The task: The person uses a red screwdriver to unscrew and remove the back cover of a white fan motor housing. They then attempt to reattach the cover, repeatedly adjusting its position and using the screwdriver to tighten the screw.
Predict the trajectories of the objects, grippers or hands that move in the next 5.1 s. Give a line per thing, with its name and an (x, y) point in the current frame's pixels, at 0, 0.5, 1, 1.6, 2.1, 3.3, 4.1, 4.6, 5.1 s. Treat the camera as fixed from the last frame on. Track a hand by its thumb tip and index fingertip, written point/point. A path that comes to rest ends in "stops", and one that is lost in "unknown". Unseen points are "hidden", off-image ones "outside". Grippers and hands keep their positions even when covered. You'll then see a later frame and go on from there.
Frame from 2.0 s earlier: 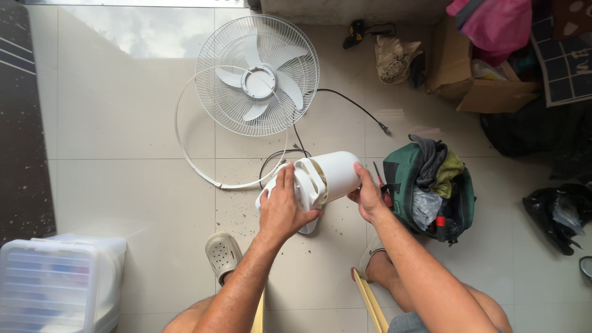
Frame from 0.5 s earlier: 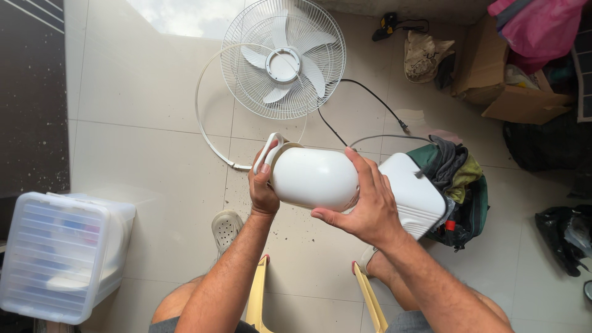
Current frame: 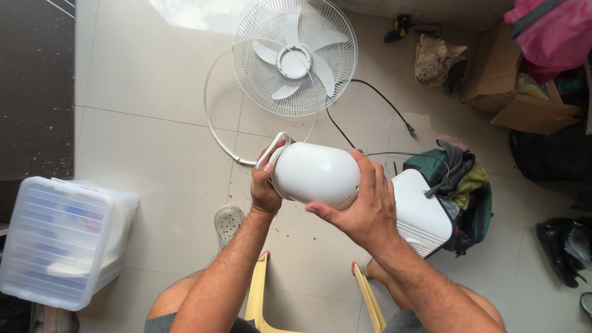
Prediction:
white fan body with stand: (393, 199) (379, 197) (390, 210) (395, 203) (353, 225) (348, 235) (349, 236) (356, 239) (347, 243)
white vented motor cover: (317, 174) (307, 176) (302, 172) (336, 146) (322, 156) (335, 160) (325, 158) (316, 168) (313, 178)
left hand: (271, 167)/(283, 142) (260, 167)/(275, 139) (247, 160)/(271, 133) (260, 156)/(262, 147) (266, 166)/(302, 152) (275, 167)/(303, 159) (276, 166)/(301, 161) (270, 170)/(309, 157) (269, 166)/(307, 152)
right hand: (310, 213)/(354, 153) (315, 215)/(337, 152) (324, 225)/(331, 172) (324, 192)/(337, 175) (304, 203)/(348, 153) (331, 195)/(377, 150) (321, 195)/(365, 151) (308, 210)/(356, 162) (316, 235)/(347, 162)

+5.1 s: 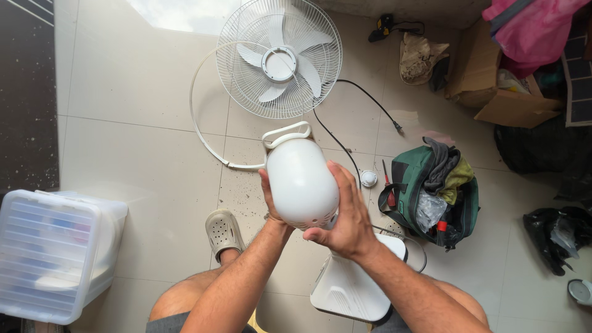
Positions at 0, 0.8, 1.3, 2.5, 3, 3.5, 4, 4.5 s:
white fan body with stand: (338, 245) (330, 235) (333, 233) (336, 230) (341, 234) (320, 244) (312, 241) (299, 237)
white vented motor cover: (302, 182) (317, 170) (323, 165) (334, 154) (331, 159) (313, 164) (307, 167) (291, 182)
left hand: (259, 172)/(297, 157) (274, 173)/(314, 159) (282, 156)/(320, 145) (332, 193)/(300, 147) (321, 198)/(306, 146) (315, 196)/(318, 180) (315, 200)/(310, 191) (299, 212)/(303, 210)
right hand: (306, 237)/(334, 165) (317, 208)/(340, 148) (371, 194)/(351, 136) (366, 172)/(355, 134) (360, 173)/(355, 136) (338, 172)/(341, 149) (349, 177)/(358, 174) (361, 190)/(376, 177)

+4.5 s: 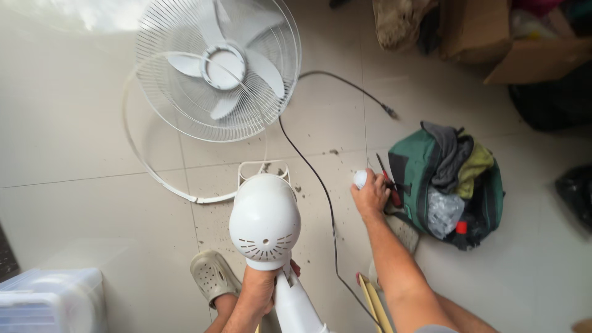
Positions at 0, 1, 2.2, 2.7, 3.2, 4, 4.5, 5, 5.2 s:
white fan body with stand: (290, 291) (294, 287) (316, 305) (317, 308) (312, 307) (307, 299) (309, 311) stops
white vented motor cover: (265, 220) (274, 218) (292, 220) (294, 220) (290, 221) (285, 221) (290, 223) (284, 219) (283, 220)
red screwdriver: (391, 188) (391, 188) (391, 188) (391, 188) (391, 188) (379, 193) (371, 170) (356, 325) outside
left hand: (283, 258)/(288, 252) (294, 258)/(290, 246) (314, 257)/(290, 237) (315, 257)/(295, 236) (308, 259)/(293, 237) (303, 258)/(297, 244) (307, 264)/(290, 241) (303, 259)/(284, 237) (302, 261)/(282, 239)
right hand: (353, 186)/(368, 168) (356, 174)/(359, 173) (305, 269)/(303, 260) (303, 274)/(301, 256) (367, 185)/(369, 176) (378, 199)/(386, 196) (368, 170)/(373, 171) outside outside

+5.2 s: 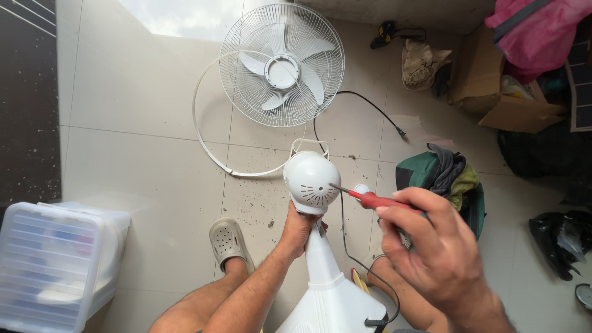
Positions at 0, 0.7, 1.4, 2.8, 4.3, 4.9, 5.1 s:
white fan body with stand: (320, 254) (322, 256) (324, 256) (322, 254) (319, 246) (310, 213) (308, 202)
white vented motor cover: (313, 180) (313, 180) (315, 180) (314, 178) (310, 173) (304, 161) (303, 157)
red screwdriver: hidden (353, 188) (364, 190) (375, 196) hidden (527, 304) (488, 284)
left hand: (322, 213)/(307, 197) (325, 212)/(306, 196) (326, 210)/(305, 194) (323, 210)/(304, 194) (320, 203)/(302, 192) (313, 187)/(299, 177) (315, 182)/(300, 172)
right hand: (384, 223)/(387, 207) (368, 237)/(351, 209) (366, 235)/(369, 201) (361, 233)/(374, 192) (370, 226)/(372, 192) (366, 205)/(376, 173) (366, 198)/(371, 169)

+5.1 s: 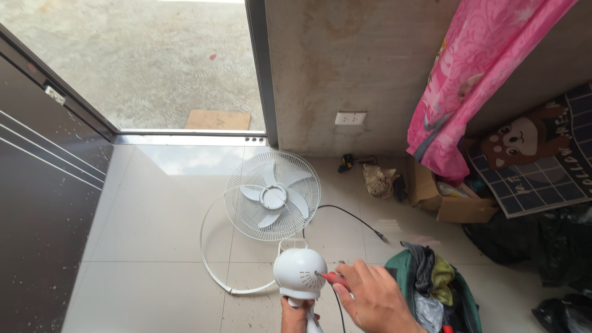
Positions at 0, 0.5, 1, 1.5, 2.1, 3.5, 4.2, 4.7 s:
white fan body with stand: (309, 319) (310, 327) (313, 330) outside outside stops
red screwdriver: (337, 279) (342, 280) (343, 279) (343, 279) (340, 279) (344, 278) (338, 276) (350, 278)
left hand: (313, 296)/(299, 287) (313, 299)/(297, 293) (315, 298)/(295, 294) (312, 298)/(296, 291) (310, 299)/(294, 293) (307, 299)/(287, 288) stops
right hand: (340, 291)/(339, 265) (341, 283)/(348, 260) (347, 290)/(350, 263) (344, 286)/(348, 266) (348, 291)/(348, 264) (349, 285)/(354, 267) (343, 287)/(345, 275) (353, 278)/(361, 258)

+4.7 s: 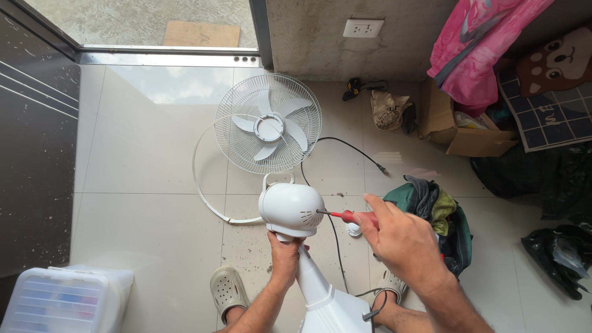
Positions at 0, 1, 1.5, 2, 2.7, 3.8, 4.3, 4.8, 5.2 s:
white fan body with stand: (310, 275) (310, 275) (314, 277) (319, 284) (317, 281) (310, 287) stops
white vented motor cover: (292, 208) (294, 208) (298, 207) (308, 212) (314, 208) (313, 212) (299, 208) (305, 210) (299, 209)
red screwdriver: (354, 217) (359, 222) hidden hidden hidden hidden (364, 213) (344, 218) (340, 218)
left hand: (303, 234)/(282, 224) (302, 233)/(285, 223) (305, 235)/(296, 220) (315, 242)/(302, 222) (311, 234)/(305, 223) (306, 238)/(304, 226) (294, 233)/(294, 226) (300, 236)/(293, 224) (299, 235)/(289, 226)
right hand: (358, 218)/(367, 196) (358, 224)/(365, 197) (325, 254)/(337, 191) (312, 253)/(321, 191) (322, 246)/(332, 186) (341, 234)/(338, 192) (373, 225)/(373, 217) (349, 239)/(347, 226) (356, 246)/(343, 221)

